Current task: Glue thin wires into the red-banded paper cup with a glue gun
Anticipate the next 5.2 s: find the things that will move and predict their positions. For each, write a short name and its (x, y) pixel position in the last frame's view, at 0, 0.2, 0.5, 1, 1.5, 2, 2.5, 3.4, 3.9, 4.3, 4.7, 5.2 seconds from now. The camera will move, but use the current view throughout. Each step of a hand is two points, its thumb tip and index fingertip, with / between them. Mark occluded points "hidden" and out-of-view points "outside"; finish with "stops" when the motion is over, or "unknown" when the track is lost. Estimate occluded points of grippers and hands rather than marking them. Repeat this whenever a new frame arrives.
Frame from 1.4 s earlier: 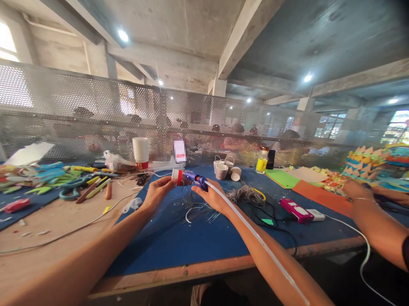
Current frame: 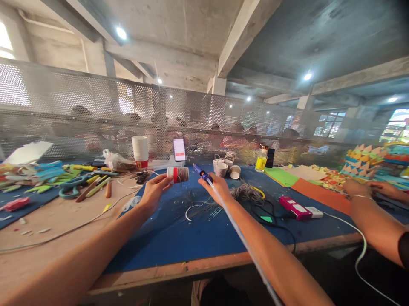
red-banded paper cup wrapped in twine: (178, 174) (175, 174) (173, 173) (174, 174) (179, 175) (186, 175) (188, 180) (193, 187) stops
blue glue gun with long glue stick: (204, 176) (207, 176) (208, 180) (209, 184) (209, 188) (216, 189) hidden hidden hidden hidden hidden hidden
left hand: (174, 177)/(174, 176) (171, 175)/(170, 175) (168, 174)/(166, 174) (167, 174)/(165, 174) (173, 177)/(172, 175) (181, 180)/(182, 177) (187, 184)/(188, 182) (191, 191)/(193, 188) (192, 192)/(193, 190) stops
right hand: (200, 181)/(204, 181) (208, 184)/(212, 179) (209, 188)/(213, 181) (211, 190)/(215, 184) (214, 192)/(216, 186) (186, 195)/(184, 188) (192, 186)/(194, 188) (199, 179)/(199, 181) stops

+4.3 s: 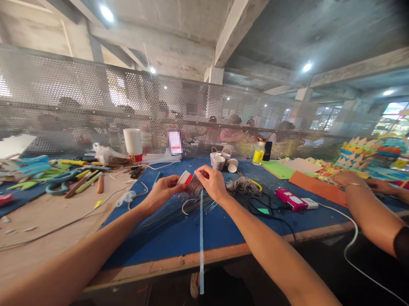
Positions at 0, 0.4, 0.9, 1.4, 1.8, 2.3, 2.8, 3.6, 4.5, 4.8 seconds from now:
red-banded paper cup wrapped in twine: (189, 181) (189, 181) (190, 182) (190, 183) (189, 182) (190, 184) (190, 185) (186, 176) (180, 175) (176, 173)
left hand: (188, 186)/(189, 184) (188, 186)/(189, 185) (188, 186)/(190, 185) (188, 186)/(189, 185) (188, 186)/(190, 185) (189, 188)/(189, 188) (190, 190)/(191, 190) (180, 178)/(182, 176) (176, 175)/(178, 177) (171, 172)/(173, 174)
right hand: (196, 172)/(197, 175) (196, 171)/(197, 174) (196, 172)/(198, 176) (196, 173)/(197, 177) (196, 174)/(198, 178) (197, 175)/(198, 179) (196, 177)/(197, 180) (188, 182)/(192, 171) (189, 179)/(188, 178) (194, 175)/(192, 178)

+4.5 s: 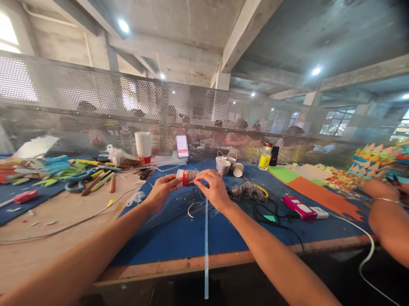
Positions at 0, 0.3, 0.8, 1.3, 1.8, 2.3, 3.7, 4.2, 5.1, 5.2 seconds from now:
red-banded paper cup wrapped in twine: (187, 178) (184, 176) (181, 174) stops
blue glue gun with long glue stick: hidden hidden (211, 185) (213, 172) (203, 174) (196, 178) stops
left hand: (183, 178)/(185, 180) (179, 175)/(180, 177) (177, 174)/(177, 174) (174, 174)/(175, 173) (177, 177)/(175, 175) stops
right hand: (196, 182)/(195, 181) (200, 178)/(199, 181) (218, 188)/(217, 183) (217, 177)/(218, 172) (197, 180)/(197, 180) (192, 186)/(196, 185) stops

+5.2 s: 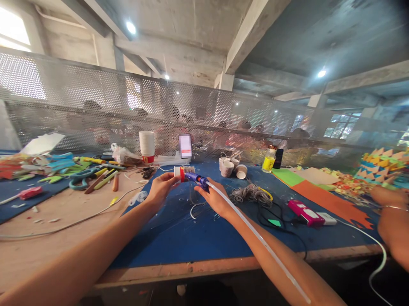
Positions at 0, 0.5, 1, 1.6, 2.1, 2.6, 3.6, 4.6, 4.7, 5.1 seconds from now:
blue glue gun with long glue stick: (200, 180) (200, 180) (200, 181) (199, 181) (198, 181) (198, 182) (200, 182) (213, 184) (212, 185) (208, 186)
right hand: (196, 188)/(202, 186) (196, 188)/(202, 186) (197, 188)/(203, 187) (196, 189)/(202, 187) (196, 189)/(203, 187) (196, 190)/(202, 188) (196, 189)/(203, 187) (217, 192)/(219, 182) (216, 193)/(219, 183) (202, 187)/(200, 179)

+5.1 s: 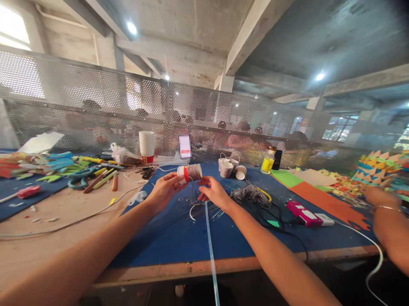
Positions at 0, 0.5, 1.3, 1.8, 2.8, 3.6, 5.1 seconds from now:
red-banded paper cup wrapped in twine: (190, 173) (191, 177) (198, 185) (199, 187) stops
left hand: (184, 177)/(182, 176) (187, 180)/(186, 180) (196, 187)/(195, 187) (196, 188)/(196, 189) stops
right hand: (201, 187)/(199, 180) (197, 187)/(197, 188) (202, 181)/(201, 182) (203, 180)/(203, 182) stops

